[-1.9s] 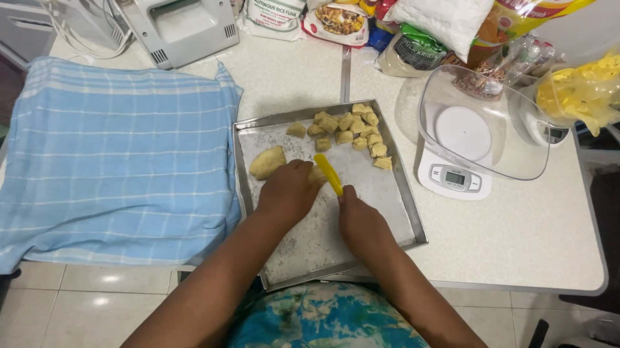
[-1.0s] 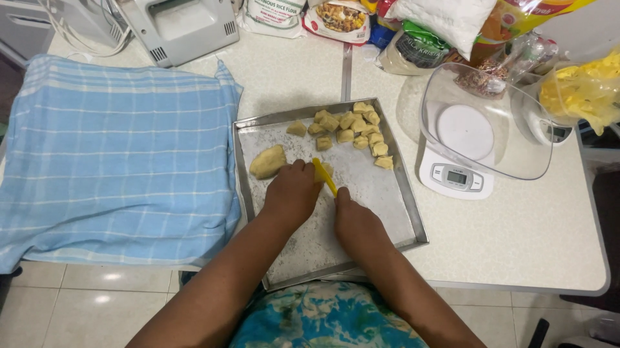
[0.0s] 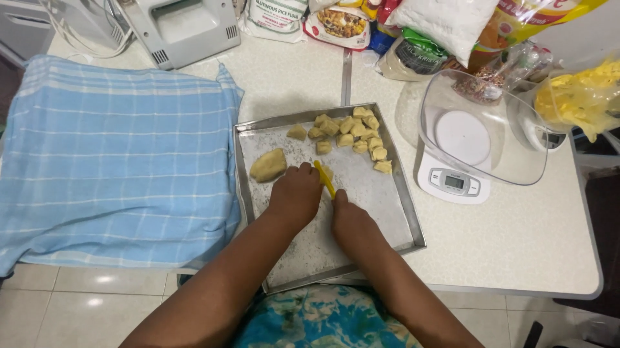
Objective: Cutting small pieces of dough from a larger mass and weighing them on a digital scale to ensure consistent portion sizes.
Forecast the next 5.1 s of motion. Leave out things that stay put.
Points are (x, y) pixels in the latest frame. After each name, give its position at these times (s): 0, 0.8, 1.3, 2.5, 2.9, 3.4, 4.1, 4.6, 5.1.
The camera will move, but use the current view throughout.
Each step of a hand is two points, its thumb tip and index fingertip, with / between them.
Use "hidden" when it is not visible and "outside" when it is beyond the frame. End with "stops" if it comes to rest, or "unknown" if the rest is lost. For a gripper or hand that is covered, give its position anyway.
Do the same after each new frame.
yellow plastic spatula: (325, 179) (327, 179) (336, 189) (315, 179) (319, 186) (314, 180) (314, 189) (309, 188) (309, 189)
left hand: (313, 190)/(310, 177) (319, 185)/(309, 176) (318, 184)/(306, 175) (312, 190)/(304, 181) (308, 190)/(303, 180) (311, 188)/(301, 180) (303, 197)/(295, 184) (301, 193)/(294, 185) (299, 189)/(294, 183)
right hand: (336, 203)/(336, 208) (342, 207)/(339, 210) (356, 228)/(355, 219) (328, 203)/(328, 209) (331, 211)/(331, 216) (329, 206)/(327, 207) (332, 218)/(332, 220) (323, 216)/(324, 217) (323, 220)/(323, 218)

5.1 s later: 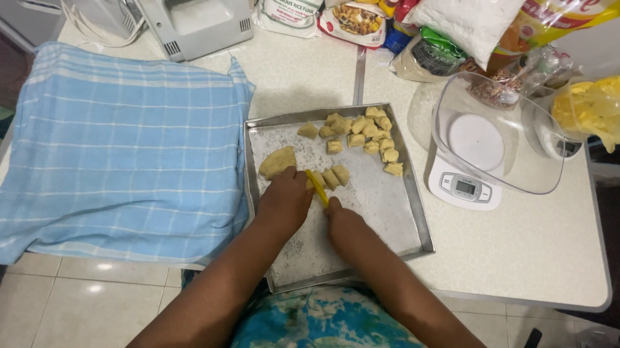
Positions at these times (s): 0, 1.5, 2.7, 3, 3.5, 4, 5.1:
yellow plastic spatula: (318, 188) (369, 184) (520, 107) (543, 100) (522, 104) (510, 105) (391, 163)
small dough piece: hidden (334, 201) (482, 149) (482, 149) (482, 149) (482, 149) (387, 185)
left hand: (308, 187)/(302, 181) (341, 215)/(334, 192) (322, 203)/(326, 175) (321, 202)/(326, 171) (320, 201)/(326, 171) (320, 202)/(326, 172) (304, 188)/(317, 163)
right hand: (332, 220)/(330, 217) (350, 215)/(358, 210) (512, 146)/(515, 134) (531, 129)/(530, 128) (516, 132)/(514, 132) (500, 139)/(504, 134) (392, 197)/(384, 178)

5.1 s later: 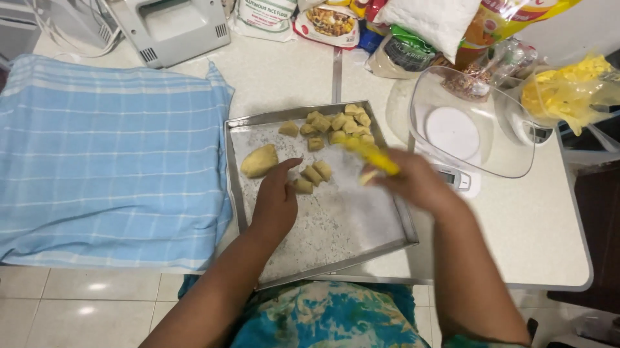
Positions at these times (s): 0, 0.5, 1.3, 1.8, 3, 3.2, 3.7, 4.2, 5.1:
yellow plastic spatula: (370, 155) (365, 169) (375, 202) (353, 194) (376, 202) (386, 188) (413, 160) (465, 107) (515, 97)
small dough piece: (368, 177) (353, 187) (332, 203) hidden (332, 190) (336, 199) (395, 171) (459, 140) (371, 134)
left hand: (287, 185)/(299, 159) (307, 218)/(314, 197) (326, 208)/(326, 201) (339, 194)/(333, 191) (332, 190)/(332, 183) (337, 198)/(338, 190) (345, 198)/(342, 179) (318, 198)/(320, 181) (317, 196)/(322, 179)
right hand: (373, 188)/(365, 170) (379, 194)/(373, 187) (385, 229)/(384, 207) (372, 227)/(362, 185) (388, 226)/(390, 187) (373, 214)/(380, 208) (393, 192)/(404, 177) (457, 147)/(464, 136) (506, 119)/(511, 128)

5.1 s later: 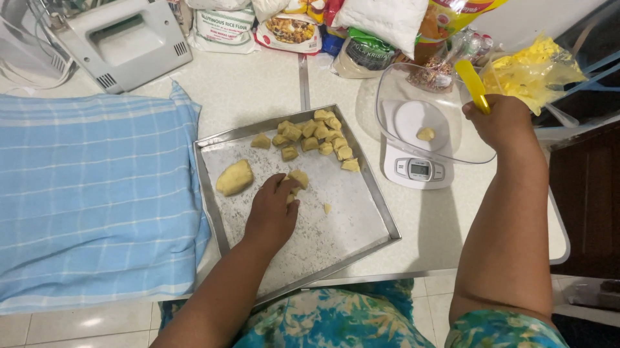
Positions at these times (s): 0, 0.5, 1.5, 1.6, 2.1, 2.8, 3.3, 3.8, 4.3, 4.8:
yellow plastic spatula: (473, 85) (455, 93) (331, 118) (328, 118) (301, 182) (278, 198) (273, 194) (302, 210) (319, 190) (435, 86)
small dough piece: (291, 198) (291, 198) (287, 194) (284, 192) (264, 196) (267, 200) (262, 201) (258, 201) (305, 211) (429, 118)
left hand: (294, 203)/(298, 186) (293, 202)/(294, 183) (286, 182)/(292, 176) (282, 179)/(291, 173) (271, 202)/(270, 185) (271, 205)/(265, 200) (269, 205)/(264, 201) (262, 204)/(261, 199) (307, 212)/(304, 196) (297, 213)/(301, 203)
right hand: (467, 106)/(474, 114) (448, 124)/(452, 115) (347, 142)/(345, 128) (343, 142)/(340, 128) (313, 208)/(314, 200) (294, 218)/(298, 219) (292, 216)/(292, 210) (330, 238)/(328, 223) (310, 219)/(316, 208) (428, 122)/(433, 112)

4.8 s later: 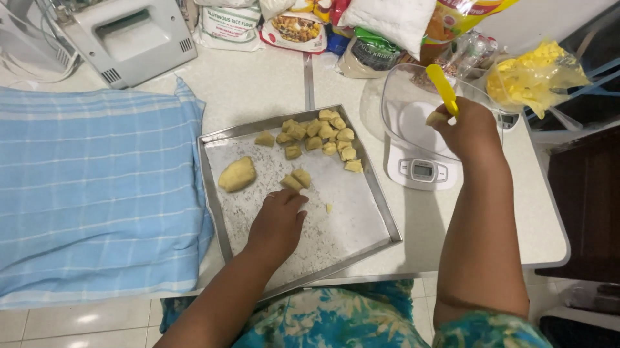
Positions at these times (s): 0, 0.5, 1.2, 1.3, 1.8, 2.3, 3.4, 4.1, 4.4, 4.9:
yellow plastic spatula: (442, 87) (438, 97) (452, 95) (450, 94) (448, 98) (431, 105) (338, 176) (320, 204) (321, 205) (315, 202)
small dough piece: (435, 119) (427, 134) (427, 134) (427, 134) (427, 134) (428, 134) (310, 195) (306, 197) (308, 201) (305, 204)
left hand: (301, 212)/(306, 202) (296, 209)/(305, 203) (312, 217)/(322, 205) (312, 215)/(321, 205) (310, 216)/(319, 207) (308, 217)/(318, 208) (312, 198)/(311, 183) (308, 200)/(312, 182) (313, 204)/(315, 186) (315, 206)/(317, 183)
right hand: (434, 123)/(438, 113) (438, 131)/(441, 119) (452, 111)/(458, 115) (451, 112)/(456, 116) (449, 116)/(456, 122) (426, 137)/(436, 124) (339, 192)/(338, 161) (338, 221)/(325, 186) (336, 224)/(326, 189) (334, 222)/(322, 183)

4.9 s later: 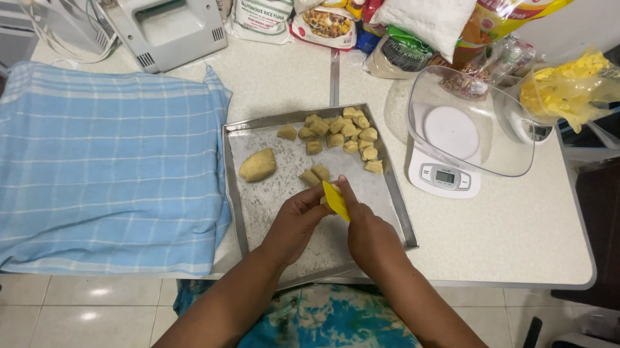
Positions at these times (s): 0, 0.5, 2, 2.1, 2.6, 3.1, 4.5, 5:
yellow plastic spatula: (335, 200) (353, 200) (335, 195) (349, 187) (357, 197) (387, 163) (473, 96) (471, 99)
small dough piece: (325, 201) (322, 190) (326, 201) (331, 200) (323, 184) hidden (451, 136) (451, 136)
left hand: (335, 203)/(339, 181) (326, 196)/(327, 176) (336, 201)/(339, 185) (335, 204)/(335, 187) (322, 190)/(323, 174) (328, 196)/(330, 179) (321, 190)/(326, 181) (320, 189)/(325, 181)
right hand: (353, 222)/(344, 181) (362, 218)/(351, 191) (354, 217)/(341, 181) (362, 214)/(352, 175) (355, 210)/(348, 188) (395, 176)/(393, 152) (475, 115)/(478, 122) (478, 122)/(476, 124)

